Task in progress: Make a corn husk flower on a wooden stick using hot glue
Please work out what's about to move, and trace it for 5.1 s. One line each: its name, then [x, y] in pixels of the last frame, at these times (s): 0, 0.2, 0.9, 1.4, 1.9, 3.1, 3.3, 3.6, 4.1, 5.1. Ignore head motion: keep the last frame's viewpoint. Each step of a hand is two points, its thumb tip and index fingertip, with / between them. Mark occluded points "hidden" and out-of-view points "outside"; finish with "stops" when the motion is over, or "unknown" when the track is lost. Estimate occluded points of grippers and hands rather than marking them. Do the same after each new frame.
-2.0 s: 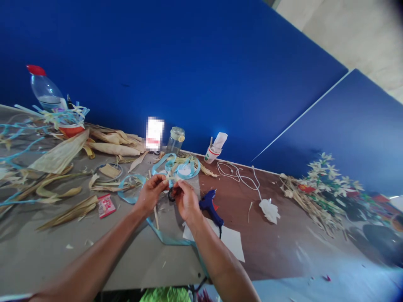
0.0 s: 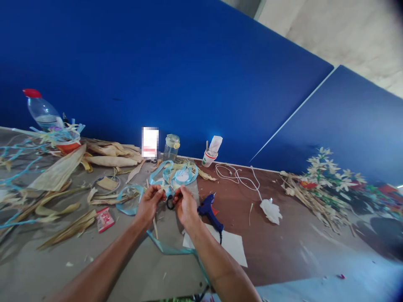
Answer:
left hand: [164, 190]/[162, 191] [164, 189]/[161, 191] [169, 193]/[166, 195] [169, 194]/[168, 196] [169, 195]/[168, 197] [172, 195]/[171, 198] stops
right hand: [182, 185]/[179, 192] [175, 191]/[174, 188] [169, 194]/[169, 194] [169, 194]/[171, 196] stops

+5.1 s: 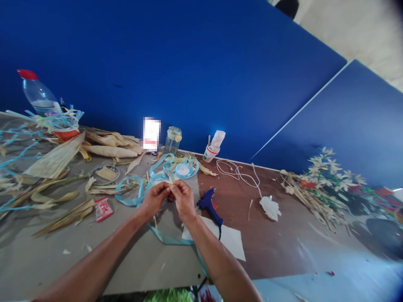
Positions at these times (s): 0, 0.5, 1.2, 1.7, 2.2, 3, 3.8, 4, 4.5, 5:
small corn husk flower on a thin stick: [170, 183] [166, 180] [149, 173] [133, 163] [113, 162] [128, 163] [151, 173] [150, 171] [151, 173] [153, 175]
left hand: [173, 188]/[172, 192] [168, 184]/[167, 185] [150, 173]/[150, 173] [142, 169]/[139, 168] [121, 166]/[120, 167] [132, 167]/[131, 168] [158, 176]/[159, 175] [155, 174]/[155, 175] [157, 176]/[155, 178] [157, 176]/[154, 178]
right hand: [171, 185]/[172, 190] [169, 186]/[170, 180] [177, 177]/[174, 175] [151, 190]/[149, 193] [206, 156]/[199, 161] [150, 180]/[148, 179] [162, 177]/[160, 183] [161, 181]/[160, 186] [169, 180]/[164, 179] [161, 187]/[161, 190]

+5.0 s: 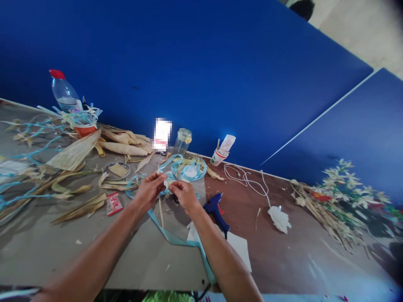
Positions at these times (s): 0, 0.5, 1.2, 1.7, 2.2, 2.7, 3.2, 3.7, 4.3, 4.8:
small corn husk flower on a thin stick: [163, 174] [168, 176] [171, 179] [171, 179] [169, 177] [173, 178] [176, 179] stops
left hand: [168, 176]/[164, 177] [174, 180]/[172, 182] [174, 182]/[171, 187] [174, 183]/[172, 187] [171, 179]/[173, 183] [172, 180]/[175, 181] [176, 183]/[177, 187] [177, 184]/[177, 187] [179, 186]/[177, 190] [179, 185]/[176, 185]
right hand: [169, 187]/[169, 190] [173, 182]/[173, 187] [176, 182]/[175, 184] [176, 182]/[176, 184] [182, 179]/[183, 182] stops

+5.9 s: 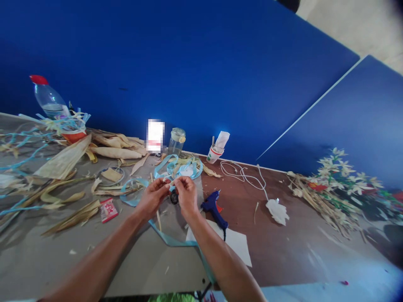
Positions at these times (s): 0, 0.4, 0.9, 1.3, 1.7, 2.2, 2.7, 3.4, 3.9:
small corn husk flower on a thin stick: [168, 180] [165, 181] [166, 182] [162, 181] [157, 178] [159, 177] [158, 177] [159, 179] [153, 177]
left hand: [172, 185]/[169, 183] [171, 183]/[169, 184] [172, 184]/[171, 187] [168, 180]/[167, 186] [165, 180]/[163, 184] [165, 181]/[162, 184] [165, 180]/[162, 184] [159, 184]/[163, 181] [157, 177]/[157, 179]
right hand: [177, 179]/[176, 182] [174, 183]/[175, 186] [180, 179]/[179, 183] [180, 182]/[181, 186] [173, 197]/[180, 188] [174, 197]/[180, 189] [176, 197]/[180, 189] [178, 198]/[178, 189] [180, 209]/[180, 197]

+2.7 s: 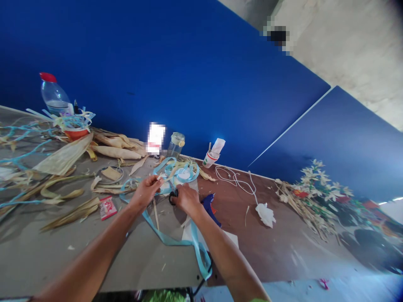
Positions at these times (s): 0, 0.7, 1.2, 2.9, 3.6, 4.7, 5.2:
small corn husk flower on a thin stick: [159, 177] [159, 179] [154, 177] [149, 177] [146, 178] [149, 180] [151, 180]
black-handled scissors: [173, 192] [173, 192] [173, 201] [181, 191] [178, 192] stops
right hand: [173, 198]/[178, 191] [175, 199]/[176, 190] [177, 210]/[177, 198] [179, 198]/[174, 195] [177, 203]/[173, 199] stops

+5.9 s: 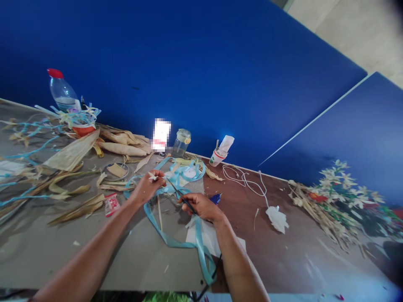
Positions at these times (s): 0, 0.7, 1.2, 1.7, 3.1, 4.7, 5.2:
small corn husk flower on a thin stick: [153, 177] [150, 176] [163, 185] [166, 189] [156, 182] [164, 185] [168, 189]
black-handled scissors: [179, 194] [184, 188] [191, 184] [190, 184] [176, 195] [192, 184] [189, 186]
left hand: [167, 179]/[164, 177] [168, 180]/[166, 180] [180, 187]/[177, 190] [181, 191]/[179, 193] [174, 181]/[170, 185] [180, 191]/[178, 196] [181, 198]/[179, 200]
right hand: [181, 206]/[179, 204] [178, 198]/[180, 190] [182, 187]/[189, 179] [182, 190]/[187, 179] [172, 201]/[171, 195] [183, 189]/[190, 178] [182, 192]/[185, 181]

